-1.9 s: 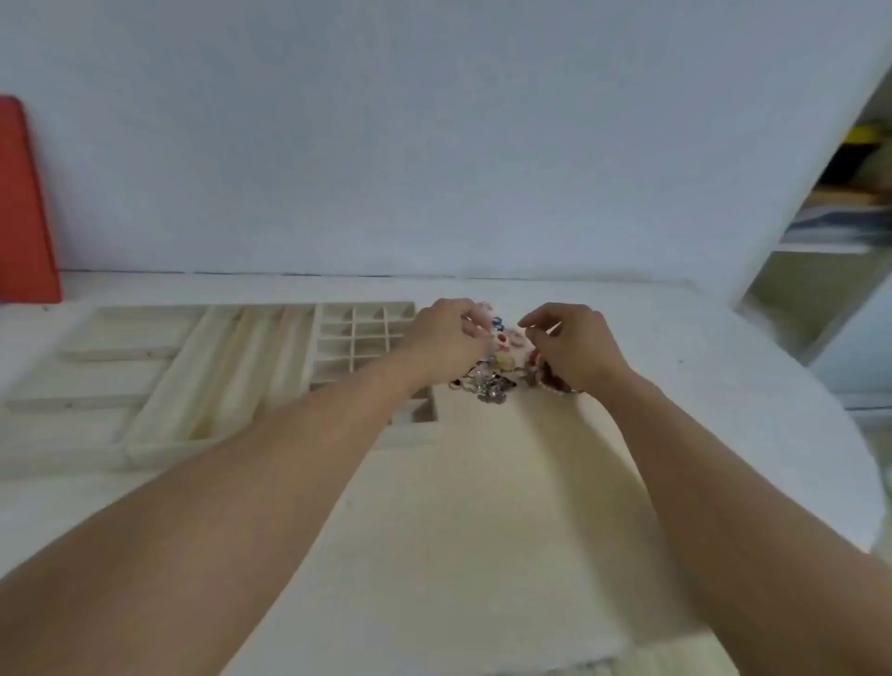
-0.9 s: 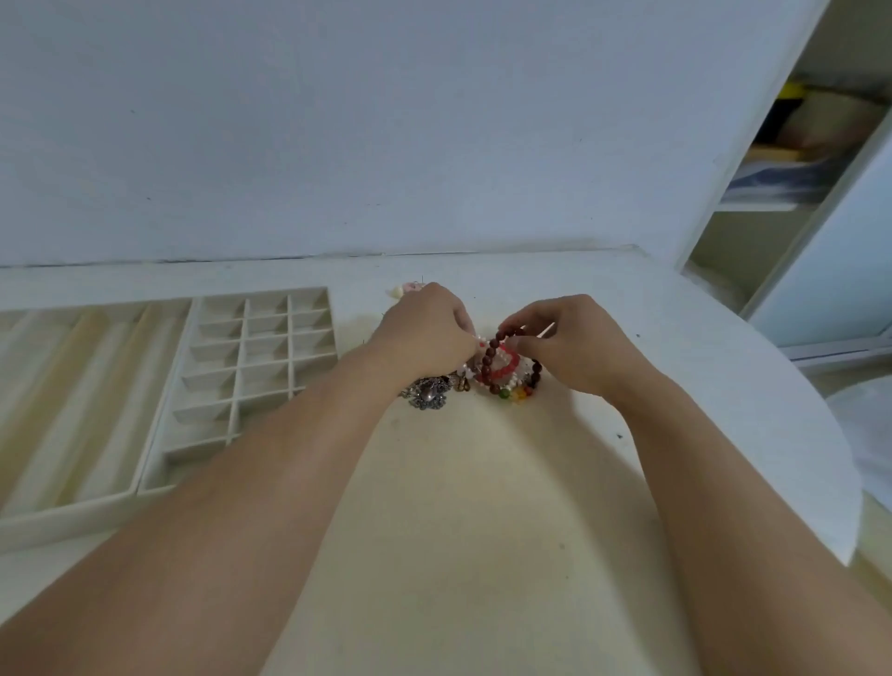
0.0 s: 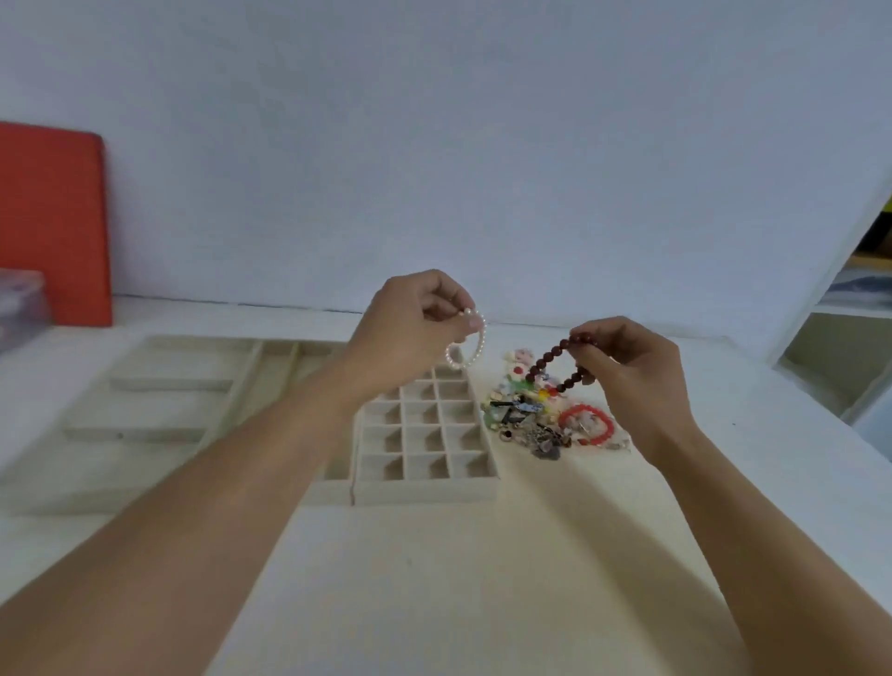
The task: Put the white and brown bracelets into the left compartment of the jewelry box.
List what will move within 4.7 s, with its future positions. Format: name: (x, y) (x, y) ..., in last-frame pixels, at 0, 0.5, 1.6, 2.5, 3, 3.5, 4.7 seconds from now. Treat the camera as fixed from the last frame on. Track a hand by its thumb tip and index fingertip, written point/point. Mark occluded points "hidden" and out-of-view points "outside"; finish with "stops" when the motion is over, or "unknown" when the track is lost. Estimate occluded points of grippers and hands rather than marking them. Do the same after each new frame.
white pearl bracelet: (466, 340) (177, 324) (156, 364) (191, 364) (188, 362) hidden hidden
brown bead bracelet: (562, 365) (210, 314) (182, 324) (191, 326) (201, 330) (206, 351) (214, 364)
left hand: (480, 323)/(469, 318) (199, 304)/(188, 293) (144, 333)/(152, 322) (173, 354)/(189, 380) (167, 355)/(182, 384) (156, 352)/(185, 368) (164, 359)/(206, 358)
right hand: (577, 349)/(573, 343) (232, 291)/(216, 283) (201, 300)/(180, 297) (210, 299)/(185, 298) (218, 304)/(191, 301) (231, 332)/(210, 326) (239, 341)/(213, 348)

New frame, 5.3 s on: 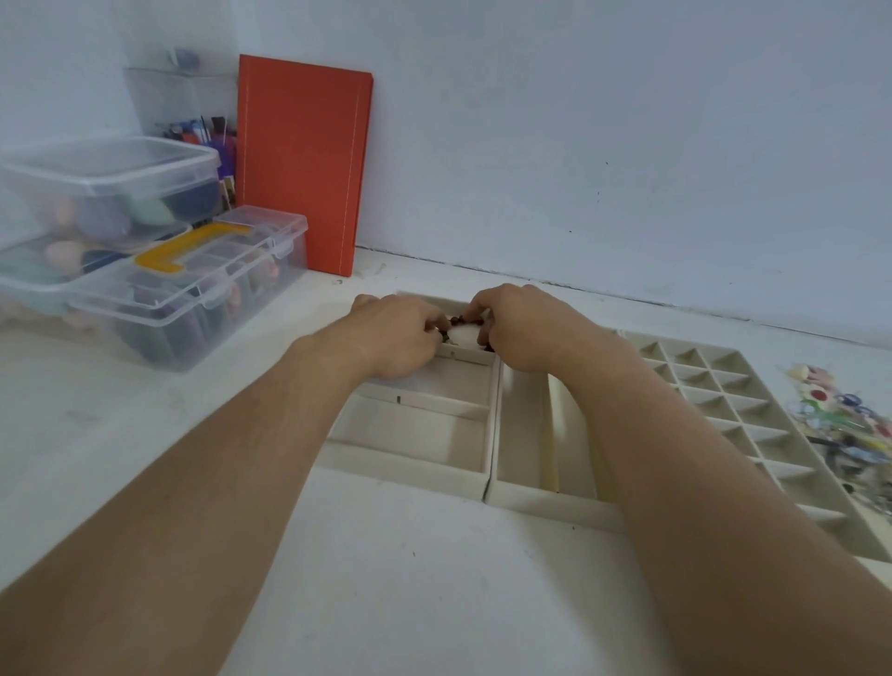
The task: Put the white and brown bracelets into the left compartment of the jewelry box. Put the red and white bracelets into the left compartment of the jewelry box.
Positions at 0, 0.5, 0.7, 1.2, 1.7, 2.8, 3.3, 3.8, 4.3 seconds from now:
red bead bracelet: hidden outside outside outside outside outside outside (803, 358) (455, 329)
translucent white bead bracelet: hidden hidden hidden hidden hidden outside outside outside (561, 335)
left hand: (432, 324)/(452, 325) (404, 301)/(422, 255) (441, 297)/(461, 247) (839, 400)/(846, 376) outside outside outside (836, 327)/(818, 343) (461, 314)/(461, 316)
right hand: (505, 326)/(467, 322) (544, 273)/(495, 262) (619, 249)/(583, 250) outside outside outside outside outside (559, 302)/(561, 305)

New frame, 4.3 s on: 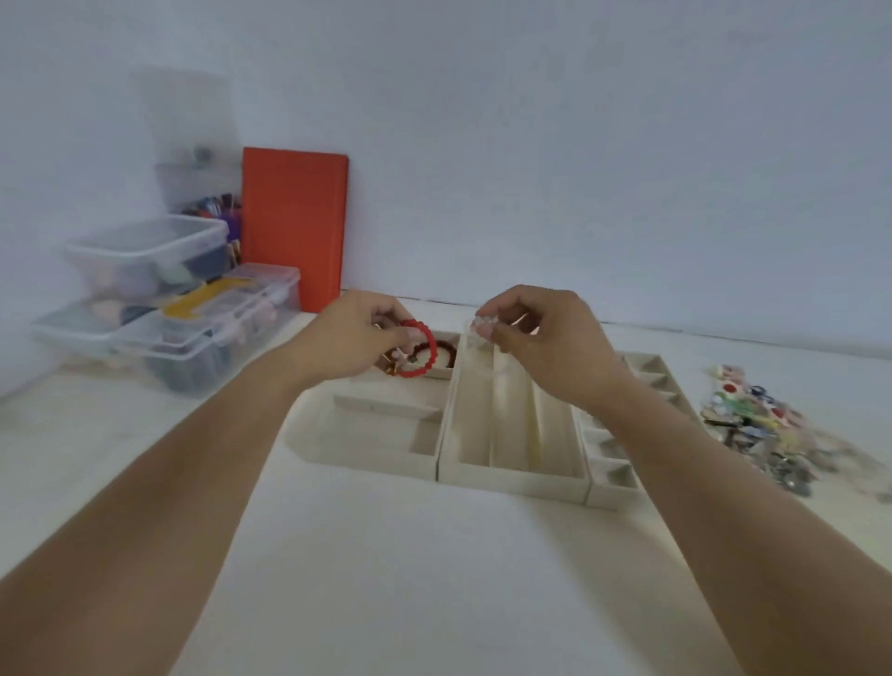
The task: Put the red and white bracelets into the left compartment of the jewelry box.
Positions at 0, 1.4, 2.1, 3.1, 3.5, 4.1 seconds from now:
red bead bracelet: (411, 348) (379, 377) (391, 385) (379, 389) stops
translucent white bead bracelet: (484, 346) (427, 352) (430, 350) (417, 368) (421, 381) (426, 387)
left hand: (415, 337)/(415, 338) (380, 366)/(394, 360) (381, 381)/(402, 382) (368, 363)/(375, 361) (388, 376)/(400, 377) (408, 382)/(418, 381)
right hand: (480, 321)/(482, 323) (417, 323)/(420, 323) (418, 322)/(423, 321) (403, 349)/(405, 348) (421, 361)/(416, 359) (435, 366)/(425, 358)

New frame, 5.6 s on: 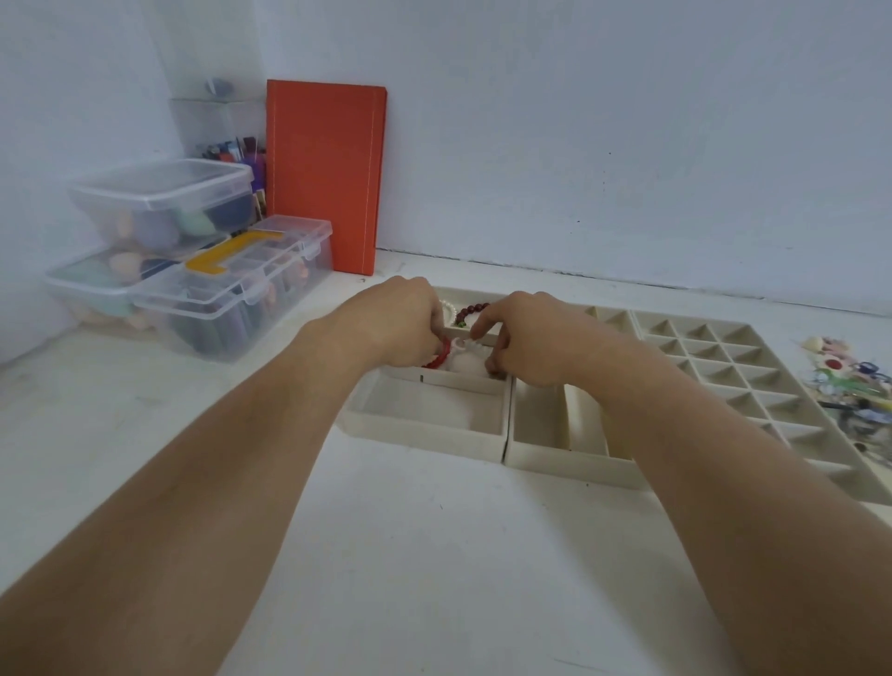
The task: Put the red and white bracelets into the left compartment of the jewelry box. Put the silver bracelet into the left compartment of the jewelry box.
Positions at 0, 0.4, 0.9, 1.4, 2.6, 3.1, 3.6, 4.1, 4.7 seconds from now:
left hand: (433, 343)/(439, 350) (444, 349)/(446, 353) (464, 347)/(446, 351) (461, 353)/(448, 349) (867, 385)/(871, 383) outside outside outside outside
right hand: (491, 361)/(468, 335) (486, 346)/(464, 328) (494, 341)/(469, 325) (502, 336)/(467, 326) outside outside outside outside outside

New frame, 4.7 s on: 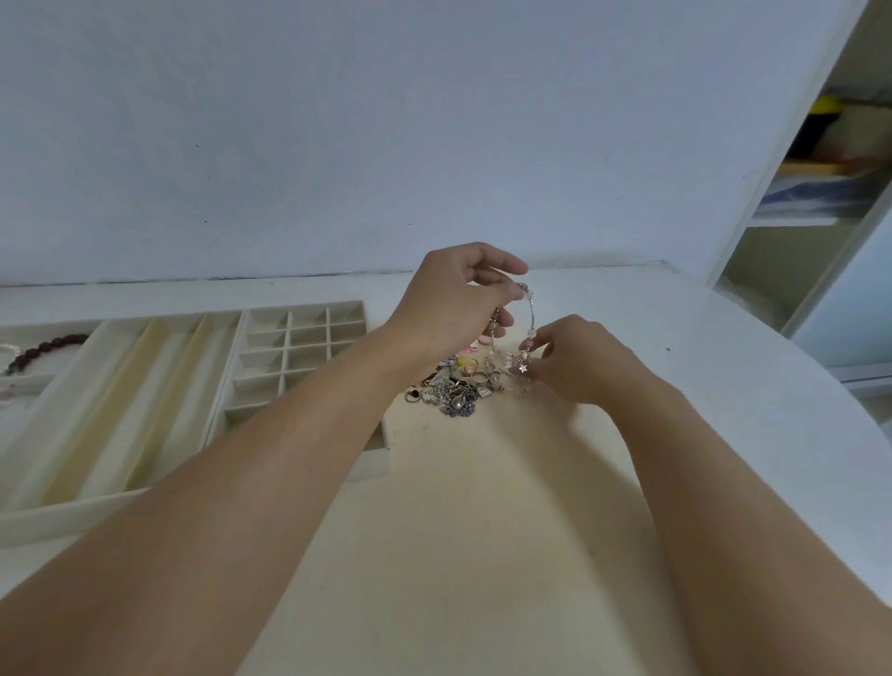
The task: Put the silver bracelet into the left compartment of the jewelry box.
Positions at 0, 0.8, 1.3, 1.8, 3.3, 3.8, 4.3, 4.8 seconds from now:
silver bangle with star charm: (511, 328) outside outside outside outside outside outside outside
silver bracelet with pink charms: (534, 382) (289, 321) outside outside outside outside outside outside
left hand: (509, 295)/(519, 281) (7, 293)/(9, 278) outside outside outside outside outside outside
right hand: (509, 362)/(519, 354) (303, 279)/(285, 284) outside outside outside outside outside outside

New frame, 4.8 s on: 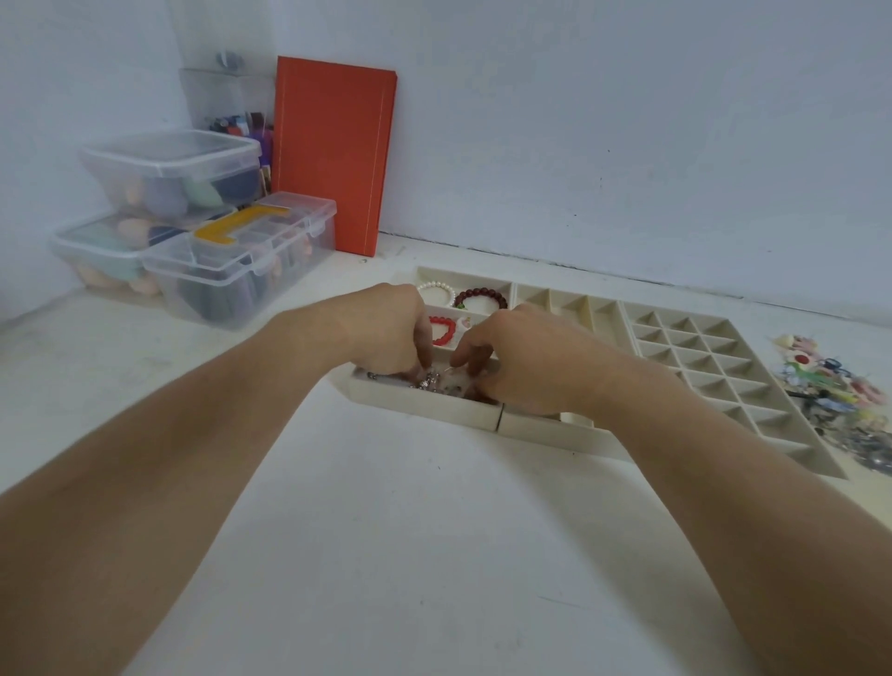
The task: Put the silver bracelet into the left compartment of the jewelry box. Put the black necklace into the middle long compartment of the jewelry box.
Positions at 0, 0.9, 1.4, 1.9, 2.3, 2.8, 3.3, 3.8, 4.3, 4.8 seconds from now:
chain necklace with black pendant: hidden hidden hidden (858, 442) (858, 442) (857, 453) (884, 435) outside outside outside
left hand: (423, 373)/(433, 366) (386, 346)/(429, 358) (465, 316)/(466, 312) (802, 386)/(800, 375) (843, 431)/(859, 427) (848, 435)/(860, 423) outside outside outside outside
right hand: (481, 372)/(450, 364) (478, 373)/(450, 365) (665, 252)/(647, 243) outside outside (887, 475)/(887, 460) outside outside outside outside

